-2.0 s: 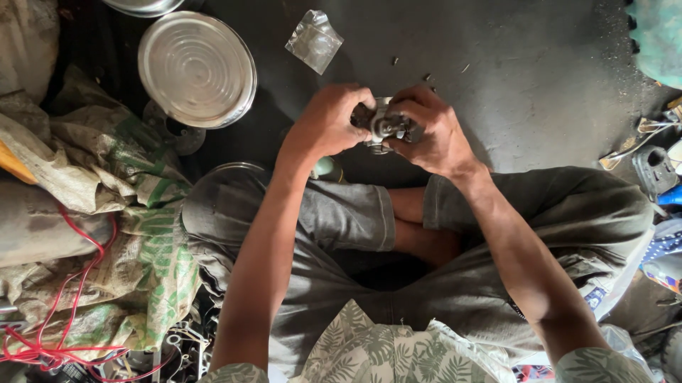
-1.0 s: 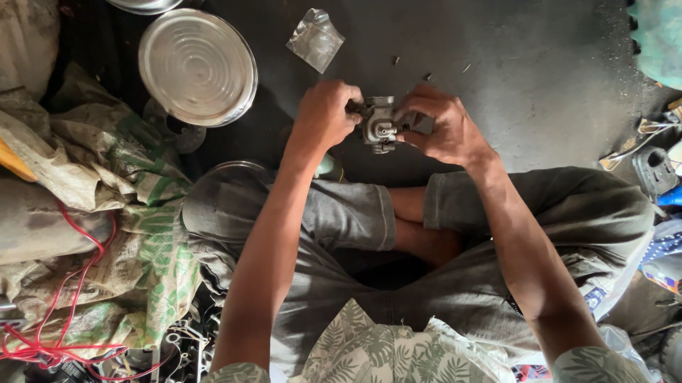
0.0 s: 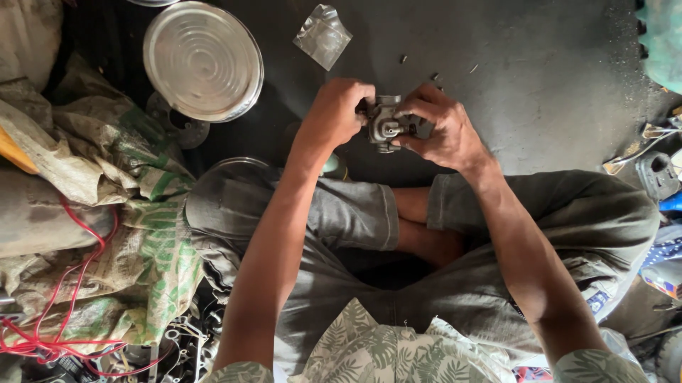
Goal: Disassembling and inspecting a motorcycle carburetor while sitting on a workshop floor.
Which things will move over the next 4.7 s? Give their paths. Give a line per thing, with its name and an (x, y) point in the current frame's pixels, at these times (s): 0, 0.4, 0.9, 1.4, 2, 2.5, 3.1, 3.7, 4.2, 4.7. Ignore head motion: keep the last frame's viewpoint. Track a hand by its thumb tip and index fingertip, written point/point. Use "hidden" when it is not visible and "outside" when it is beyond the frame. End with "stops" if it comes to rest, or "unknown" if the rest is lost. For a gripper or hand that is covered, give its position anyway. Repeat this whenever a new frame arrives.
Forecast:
left hand: (366, 113)/(371, 102) (367, 114)/(371, 103) (359, 109)/(366, 78) (369, 65)/(346, 69) (373, 66)/(356, 42) (377, 66)/(360, 41) (377, 64)/(361, 38) (355, 52)/(349, 44) (345, 43)/(342, 39) (331, 35)/(356, 41)
right hand: (398, 142)/(398, 117) (396, 142)/(398, 116) (445, 103)/(445, 83) (459, 90)/(456, 77) (439, 85)/(444, 79) (439, 75)/(445, 71) (449, 60)/(449, 57) (405, 59)/(415, 55) (379, 67)/(376, 54) (361, 68)/(347, 53)

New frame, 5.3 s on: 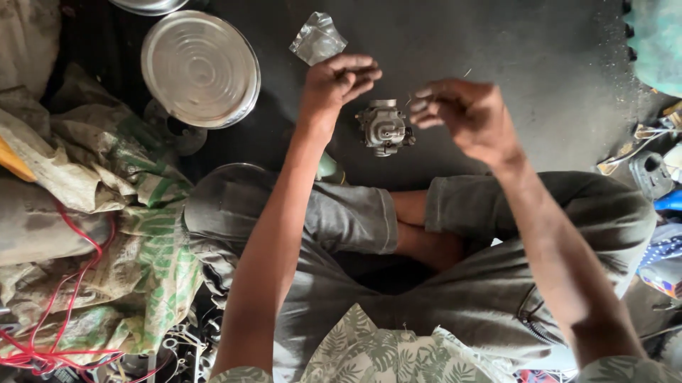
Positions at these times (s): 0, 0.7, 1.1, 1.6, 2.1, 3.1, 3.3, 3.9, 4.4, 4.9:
left hand: (354, 73)/(369, 60) (376, 89)/(379, 94) (385, 115)/(381, 108) (385, 116)/(381, 111) (384, 116)/(380, 111) (351, 68)/(372, 76) (352, 66)/(373, 69) (339, 51)/(353, 56) stops
right hand: (442, 96)/(420, 98) (413, 107)/(412, 115) (412, 113)/(406, 112) (403, 119)/(403, 115) (400, 119)/(402, 113) (365, 86)/(366, 77) (376, 86)/(367, 63) (358, 122)/(363, 109) (360, 121)/(364, 111) (361, 119)/(350, 99)

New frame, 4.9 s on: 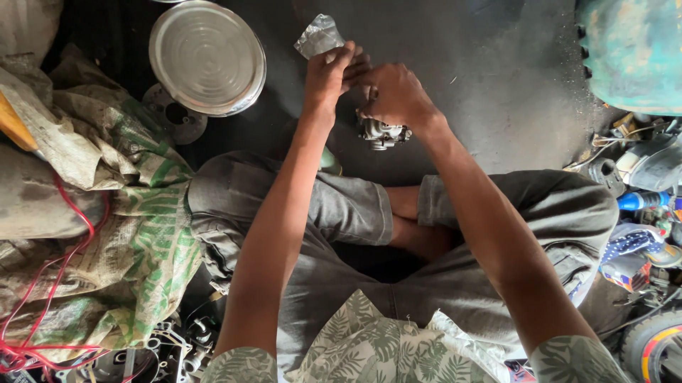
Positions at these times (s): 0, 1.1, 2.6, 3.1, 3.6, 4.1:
left hand: (350, 44)/(358, 50) (351, 44)/(360, 53) (316, 31)/(359, 33) (331, 34)/(368, 29) (358, 40)/(367, 35) (363, 39)/(370, 40)
right hand: (364, 110)/(353, 90) (363, 97)/(368, 78) (361, 78)/(360, 60) (377, 58)/(371, 51) (388, 141)/(391, 140) (389, 137)/(392, 138)

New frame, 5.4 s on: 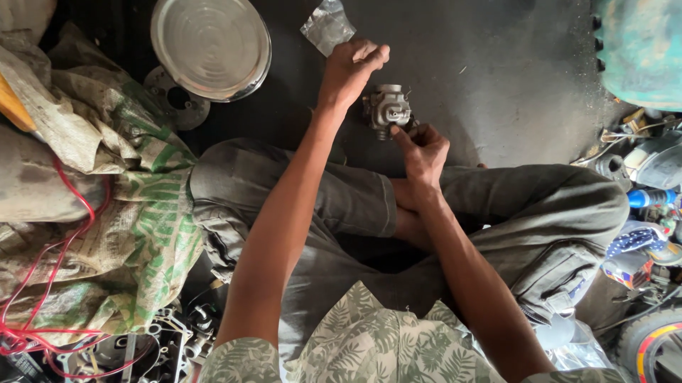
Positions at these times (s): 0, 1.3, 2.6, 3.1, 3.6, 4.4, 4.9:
left hand: (386, 47)/(384, 58) (375, 103)/(377, 95) (374, 106)/(381, 100) (375, 107)/(378, 98) (374, 101)/(379, 92) (368, 107)/(372, 101) (371, 110)/(373, 98)
right hand: (396, 129)/(407, 141) (417, 96)/(418, 89) (412, 96)/(412, 91) (413, 97)/(412, 90) (415, 93)/(416, 87) (406, 99)/(403, 95) (407, 101)/(404, 96)

